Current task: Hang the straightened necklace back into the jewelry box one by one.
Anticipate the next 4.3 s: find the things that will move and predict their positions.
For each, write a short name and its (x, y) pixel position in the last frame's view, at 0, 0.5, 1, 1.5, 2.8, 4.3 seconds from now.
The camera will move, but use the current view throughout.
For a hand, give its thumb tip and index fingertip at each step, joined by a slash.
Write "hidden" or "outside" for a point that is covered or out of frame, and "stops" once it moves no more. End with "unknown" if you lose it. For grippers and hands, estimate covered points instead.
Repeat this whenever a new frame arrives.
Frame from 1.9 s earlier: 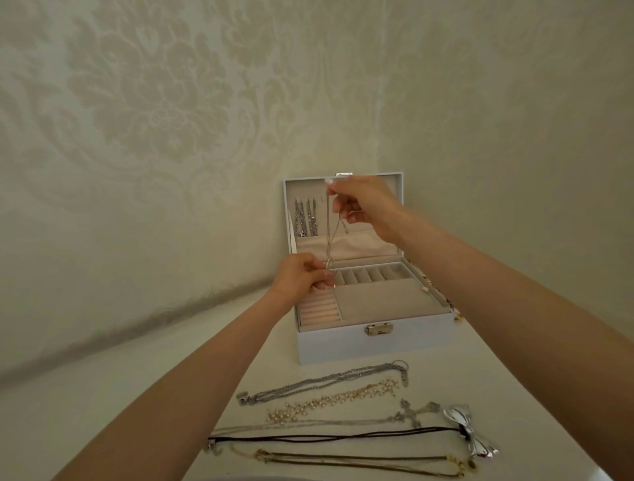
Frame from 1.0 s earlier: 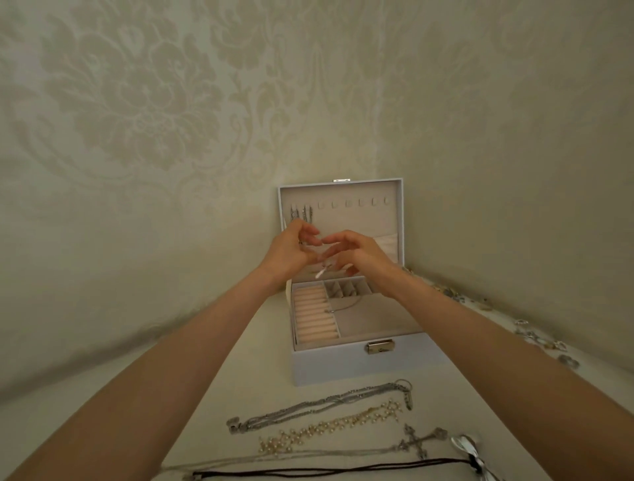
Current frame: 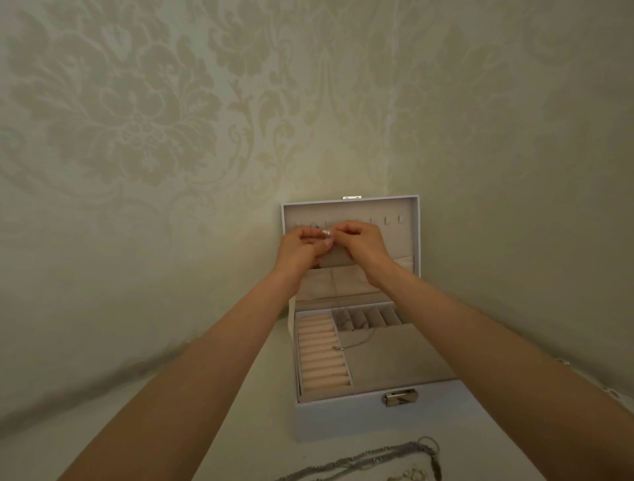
thin silver necklace with bow pendant: (331, 270) (330, 263) (333, 259) (332, 248) stops
left hand: (332, 241)/(325, 237) (320, 231)/(322, 227) (324, 235)/(324, 235) (325, 243)/(322, 241) (332, 292)/(340, 265) (325, 295)/(330, 275)
right hand: (331, 236)/(328, 233) (328, 218)/(332, 219) (327, 218)/(333, 222) (334, 217)/(337, 224) (372, 253)/(367, 264) (355, 261)/(353, 261)

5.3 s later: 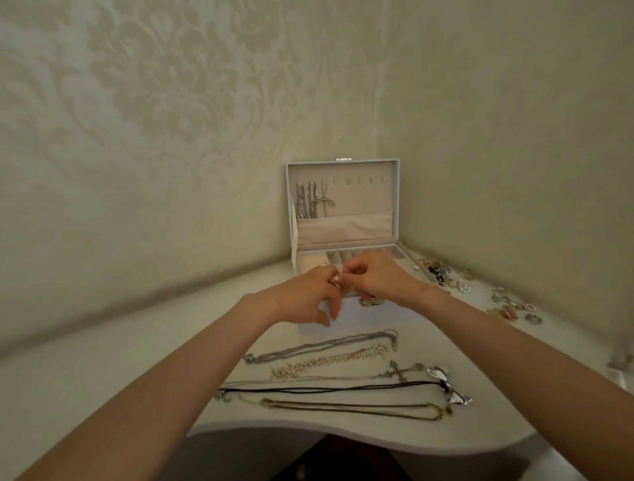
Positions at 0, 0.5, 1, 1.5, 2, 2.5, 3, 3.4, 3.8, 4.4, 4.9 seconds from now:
silver chain necklace with ring pendant: (323, 345) (336, 341) (340, 328) (345, 321) (348, 278) (339, 270) (340, 270) (342, 270) (347, 270) (344, 268) (349, 266)
left hand: (331, 323)/(335, 313) (331, 337)/(328, 333) (335, 289)/(330, 285) (329, 270)/(327, 275) (298, 233)/(312, 240) (318, 213)/(320, 217) (339, 213)/(339, 218) (320, 213)/(333, 218) (320, 226)/(327, 229) (356, 230)/(354, 227) (332, 237)/(331, 224)
right hand: (334, 278)/(347, 289) (339, 288)/(345, 297) (335, 293)/(332, 292) (353, 235)/(351, 243) (394, 211)/(386, 197) (382, 231)/(372, 223) (332, 226)/(328, 219) (362, 212)/(357, 225) (372, 200)/(368, 213) (347, 216)/(359, 230) (354, 209)/(353, 222)

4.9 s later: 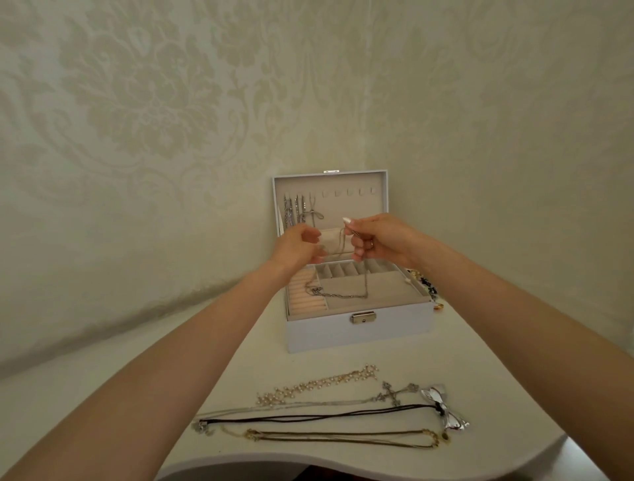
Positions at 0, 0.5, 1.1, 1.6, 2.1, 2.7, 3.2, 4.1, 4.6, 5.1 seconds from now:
silver chain necklace with ring pendant: (339, 282) (343, 272) (341, 267) (330, 260) (340, 246) (335, 245) (329, 231) (338, 223) (336, 210) (327, 210)
left hand: (320, 252)/(320, 239) (360, 229)/(354, 228) (347, 213)/(354, 226) (326, 217)/(327, 219) (315, 186)/(310, 193) (324, 212)/(313, 208) (332, 237)/(330, 241) (322, 249)/(334, 227) (329, 241)/(332, 223) (318, 246)/(327, 236)
right hand: (342, 224)/(342, 236) (356, 201)/(353, 211) (347, 202)/(340, 220) (336, 212)/(339, 215) (332, 182)/(342, 189) (332, 204)/(331, 210) (327, 226)/(324, 230) (342, 224)/(341, 232) (342, 199)/(338, 204) (334, 228)/(337, 233)

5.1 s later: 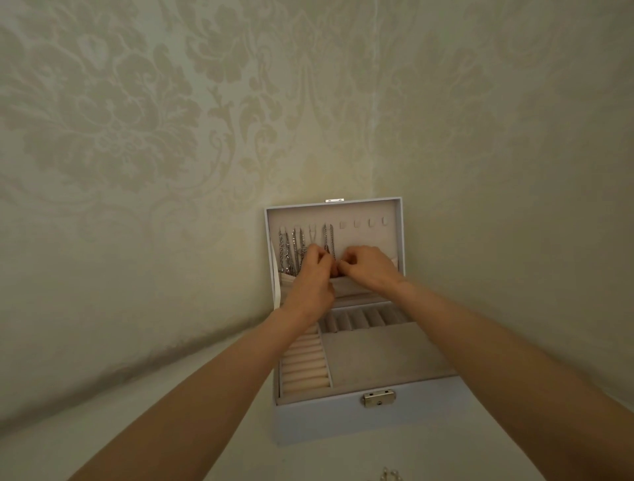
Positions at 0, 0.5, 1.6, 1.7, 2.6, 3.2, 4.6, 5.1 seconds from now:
silver chain necklace with ring pendant: (330, 248) (312, 266) stops
gold and pearl bead necklace: (390, 476) (390, 476) (390, 476) (390, 476) outside outside (326, 332) (325, 328)
white jewelry box: (348, 317) (348, 317) (347, 324) (341, 329) (327, 341) stops
left hand: (320, 288)/(330, 275) (328, 290)/(334, 279) (266, 356)/(272, 322) (258, 362)/(265, 328) outside (349, 474)/(344, 468) (315, 312)/(315, 306) (311, 312)/(328, 311)
right hand: (339, 266)/(343, 271) (355, 272)/(345, 262) (450, 347)/(444, 344) (449, 353)/(441, 351) (392, 373)/(379, 369) (387, 379)/(371, 380) (346, 308)/(349, 314) (343, 297)/(349, 306)

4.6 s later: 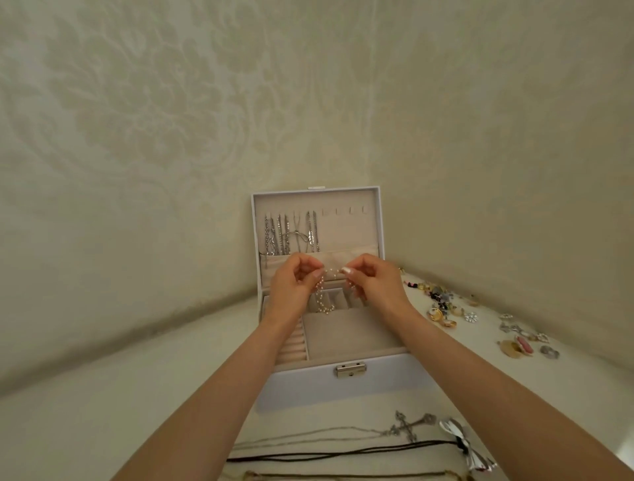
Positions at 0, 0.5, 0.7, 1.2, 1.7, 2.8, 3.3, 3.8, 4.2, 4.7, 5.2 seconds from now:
gold and pearl bead necklace: (328, 291) (327, 287) (329, 283) (337, 283) (327, 281) (343, 279) (338, 290) (330, 287) (331, 285) (352, 274) (345, 277)
left hand: (319, 274)/(320, 268) (316, 274)/(331, 273) (316, 272)/(328, 273) (338, 285)/(335, 285) (322, 266)/(324, 276) (338, 285)/(339, 290) (326, 263)/(327, 268) (307, 250)/(310, 271) (332, 274)/(338, 282) (327, 270)/(331, 274) (335, 266)/(336, 272)
right hand: (345, 271)/(348, 274) (344, 261)/(348, 268) (345, 261)/(350, 268) (352, 274)/(343, 262) (345, 268)/(340, 264) (362, 255)/(343, 254) (345, 274)/(330, 261) (345, 261)/(336, 273) (347, 249)/(333, 257) (357, 234)/(343, 219) (351, 239)/(336, 225)

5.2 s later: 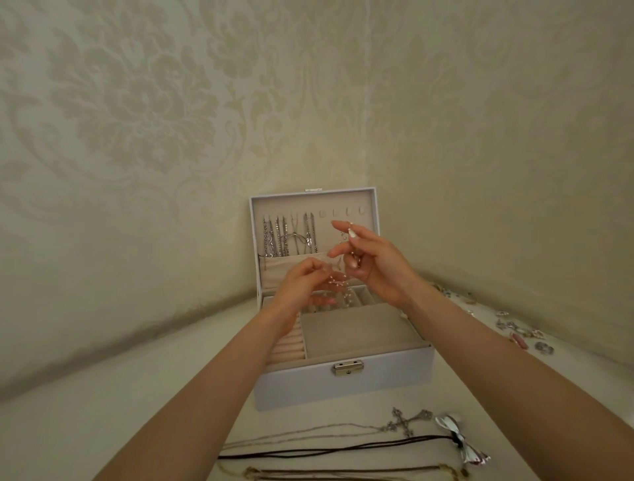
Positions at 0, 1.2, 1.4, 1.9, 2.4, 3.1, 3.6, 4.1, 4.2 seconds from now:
gold and pearl bead necklace: (343, 278) (343, 269) (343, 265) (331, 265) (327, 259) (330, 254) (336, 254) (335, 260) (334, 259)
left hand: (332, 267)/(334, 273) (332, 250)/(332, 264) (331, 227)/(336, 234) (327, 221)/(326, 227) (310, 200)/(303, 207) (322, 249)/(316, 246) (318, 266)/(337, 246) (326, 269)/(338, 247) (326, 270)/(335, 245)
right hand: (347, 240)/(332, 227) (363, 239)/(350, 235) (347, 241)/(349, 260) (334, 226)/(333, 230) (333, 202)/(337, 206) (325, 236)/(322, 246) (333, 260)/(329, 260) (338, 274)/(335, 276) (339, 278)/(338, 280)

